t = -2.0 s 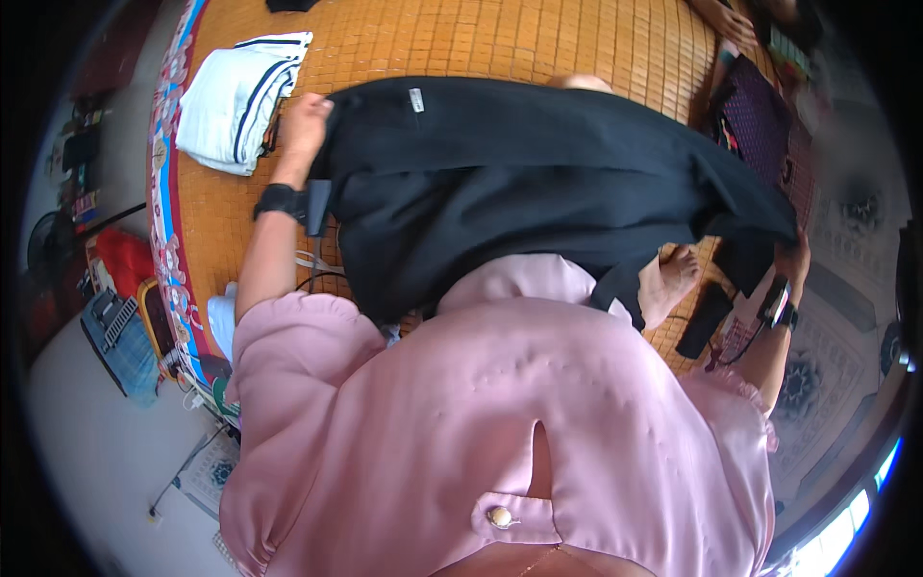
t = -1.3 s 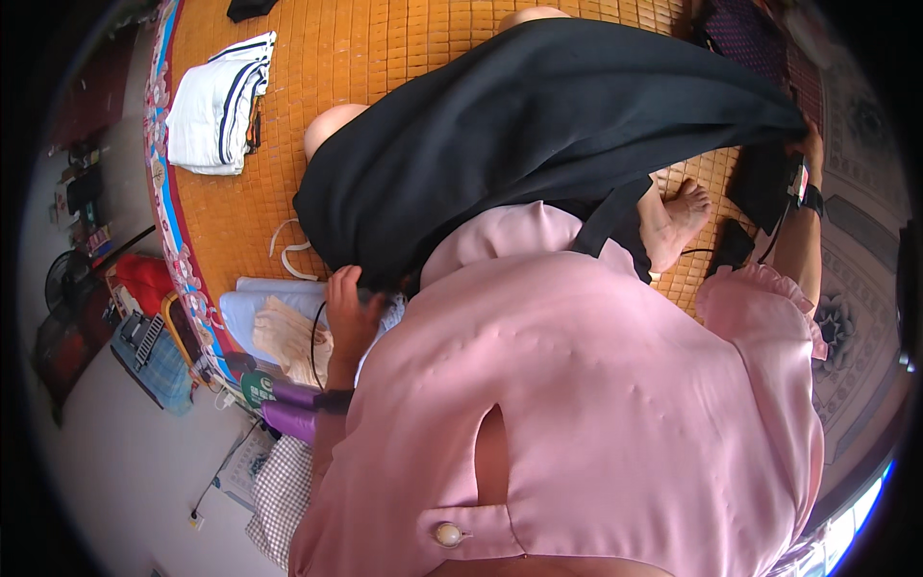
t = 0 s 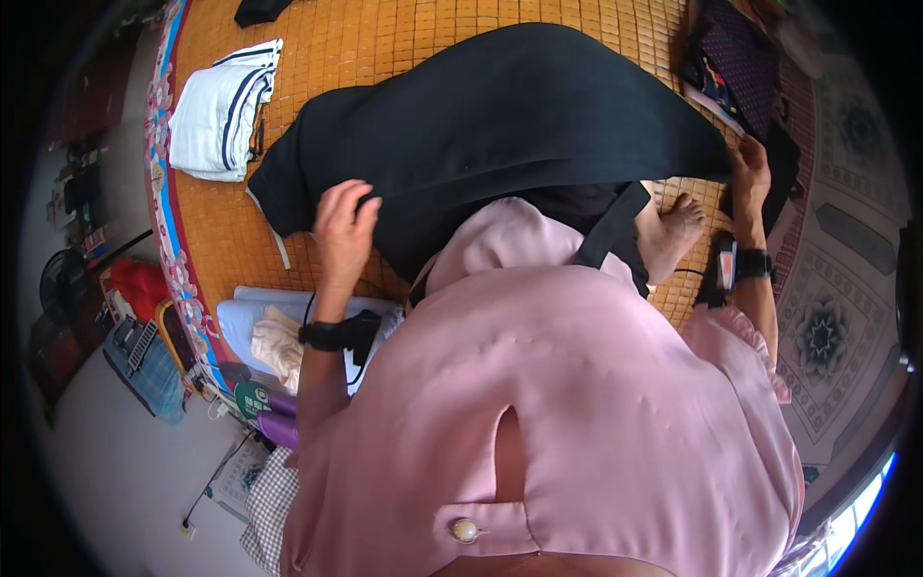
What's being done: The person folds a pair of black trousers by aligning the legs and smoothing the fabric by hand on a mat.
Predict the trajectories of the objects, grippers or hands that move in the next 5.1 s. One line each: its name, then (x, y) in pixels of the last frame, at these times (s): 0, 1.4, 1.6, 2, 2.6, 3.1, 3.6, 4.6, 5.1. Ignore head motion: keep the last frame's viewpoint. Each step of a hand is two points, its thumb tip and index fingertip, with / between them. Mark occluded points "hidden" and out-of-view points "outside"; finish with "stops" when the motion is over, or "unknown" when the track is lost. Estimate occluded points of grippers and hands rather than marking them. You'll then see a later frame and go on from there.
black trousers: (505, 115) (533, 113) (541, 111) (558, 107) (465, 138) (459, 140) (476, 135) (426, 160) (431, 191)
left hand: (374, 205)/(367, 190) (415, 205)/(422, 215) (428, 212)/(443, 223) (397, 186)/(427, 186) (311, 232)/(331, 220) (322, 238)/(337, 235) (283, 251)/(301, 245) (278, 233)/(301, 219) (283, 260)/(290, 244)
right hand: (729, 150)/(737, 138) (694, 161)/(685, 158) (714, 180)/(704, 183) (722, 164)/(703, 165) (771, 131)/(759, 118) (850, 151)/(832, 135) (753, 186)/(750, 193) (525, 222)/(489, 195) (583, 236)/(557, 221)

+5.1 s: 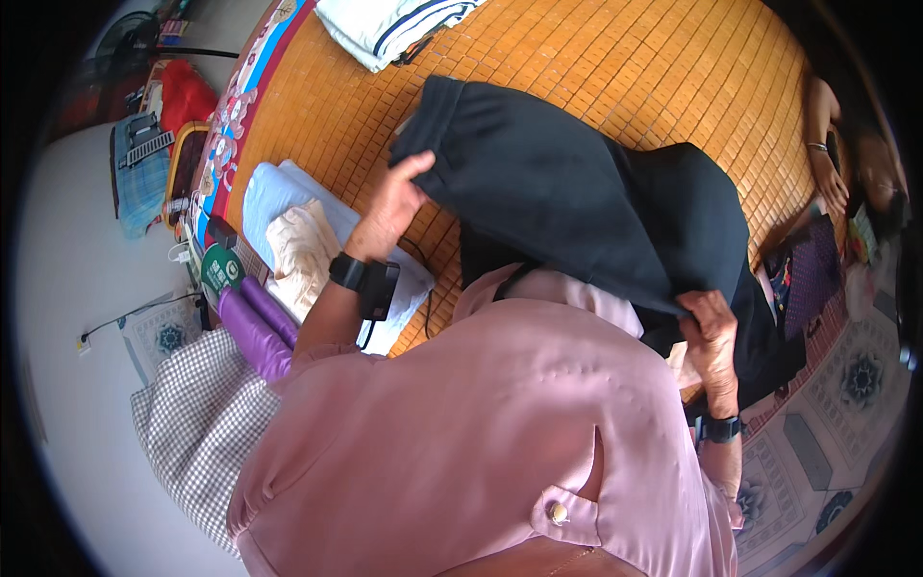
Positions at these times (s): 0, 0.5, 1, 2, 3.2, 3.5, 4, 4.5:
black trousers: (613, 209) (603, 207) (619, 196) (697, 204) (735, 241) (738, 234) (742, 235) (750, 247)
left hand: (429, 154)/(436, 145) (441, 131)/(446, 124) (435, 113)/(451, 110) (436, 99)/(429, 94) (657, 234)/(668, 218) (671, 250)/(700, 224) (680, 229)/(703, 231) (682, 236)/(698, 243)
right hand: (689, 318)/(686, 298) (671, 291)/(674, 286) (677, 274)/(679, 271) (713, 269)/(717, 260) (784, 353)/(785, 360) (787, 343)/(781, 351) (790, 344)/(788, 345) (798, 363)/(799, 367)

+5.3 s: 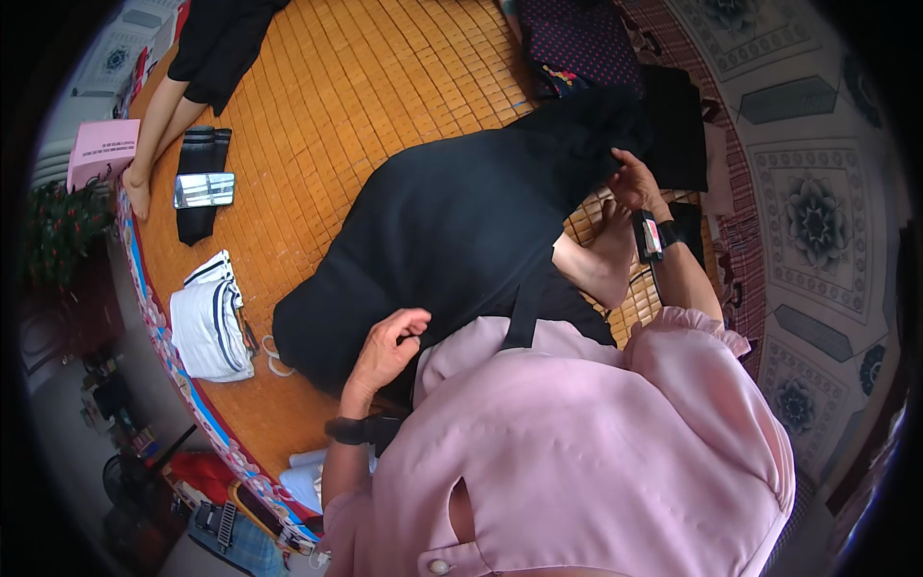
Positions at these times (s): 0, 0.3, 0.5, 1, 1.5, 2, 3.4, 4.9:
black trousers: (454, 224) (451, 228) (441, 239) (375, 328) (410, 285) (448, 254) (468, 213) (470, 261)
left hand: (413, 340)/(425, 316) (432, 334)/(446, 309) (420, 336)/(428, 317) (254, 312)/(315, 274) (338, 288)/(341, 265) (378, 187)/(385, 170) (396, 159)/(405, 167) (440, 224)/(442, 217)
right hand: (614, 145)/(618, 148) (680, 97)/(674, 97) (669, 67)/(667, 60) (396, 313)/(368, 291) (483, 328)/(461, 296) (621, 109)/(618, 98) (548, 224)/(554, 235) (531, 292)/(538, 308)

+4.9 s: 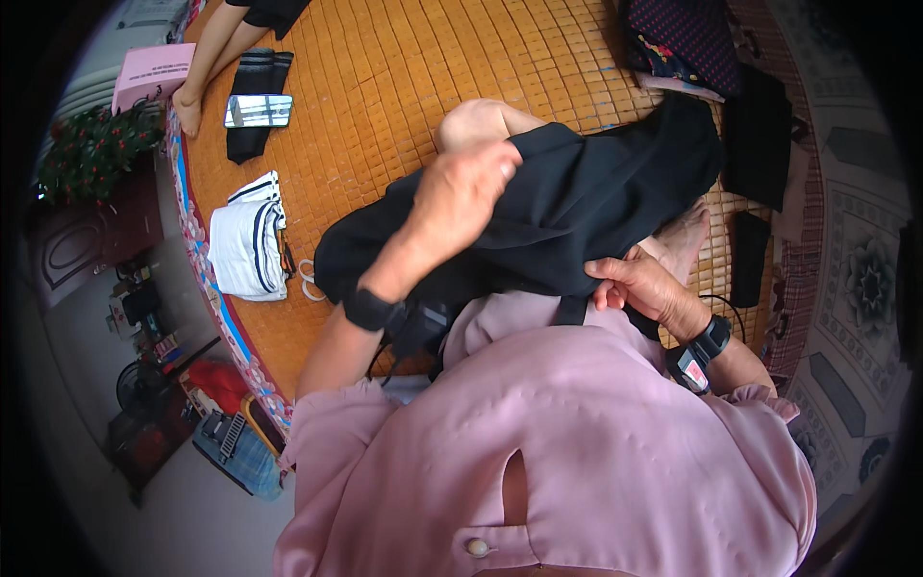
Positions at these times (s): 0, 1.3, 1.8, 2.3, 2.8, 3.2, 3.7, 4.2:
black trousers: (534, 216) (521, 207) (505, 208) (528, 200) (534, 209) (531, 213) (537, 211) (465, 254)
left hand: (508, 171)/(511, 163) (476, 146)/(482, 151) (475, 113)/(482, 124) (501, 121)/(503, 121) (494, 189)/(489, 152) (462, 135)/(460, 147) (484, 186)/(482, 178) (343, 234)/(342, 220)
right hand: (590, 262)/(594, 281) (590, 283)/(588, 286) (611, 211)/(614, 198) (581, 81)/(579, 77) (604, 228)/(609, 244) (610, 307)/(626, 318) (604, 294)/(641, 306) (600, 185)/(576, 140)

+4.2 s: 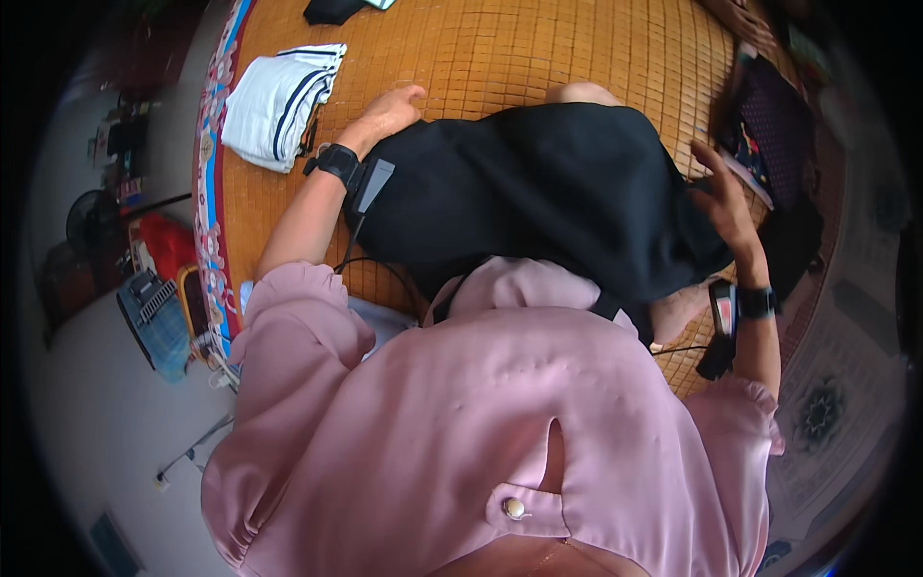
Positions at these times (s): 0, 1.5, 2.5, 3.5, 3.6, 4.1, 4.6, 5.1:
black trousers: (548, 188) (378, 95) (557, 166) (597, 174) (595, 176) (615, 176) (565, 178) (519, 193)
left hand: (420, 110)/(422, 98) (222, 168)/(213, 150) (459, 247)/(457, 219) (463, 250)/(467, 229) (460, 252)/(460, 232) (449, 246)/(440, 228) (431, 266)/(416, 238) (404, 304)/(404, 291)
right hand: (697, 195)/(696, 151) (800, 201)/(813, 174) (702, 205)/(718, 195) (754, 268)/(752, 265) (754, 256)/(756, 254) (761, 233)/(761, 231) (735, 242)/(735, 233) (801, 293)/(811, 269)

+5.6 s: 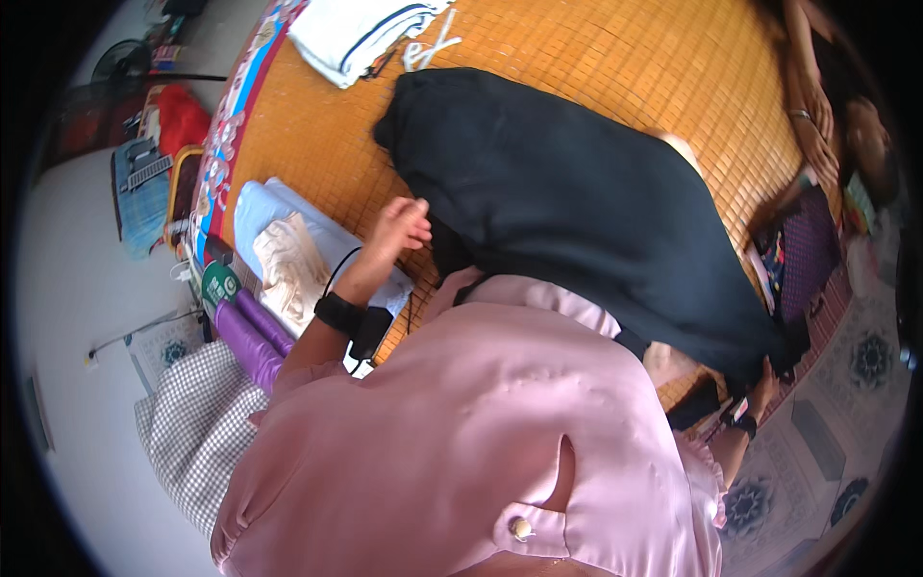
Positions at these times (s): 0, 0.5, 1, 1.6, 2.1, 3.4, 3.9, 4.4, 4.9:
black trousers: (584, 202) (631, 206) (655, 213) (682, 225) (714, 216) (708, 208) (691, 214) (653, 196) (652, 201)
left hand: (427, 204)/(430, 213) (468, 179)/(458, 168) (678, 135)/(677, 129) (692, 135)/(670, 124) (701, 107)/(700, 92) (677, 211)/(677, 212) (660, 204)/(657, 197) (547, 231)/(559, 224) (542, 213)/(530, 208)
right hand: (764, 364)/(774, 358) (771, 337)/(773, 340) (772, 339)/(772, 345) (778, 330)/(778, 335) (818, 322)/(820, 327) (718, 287)/(726, 276) (704, 305)/(710, 298) (691, 282)/(700, 268) (704, 278)/(710, 270)

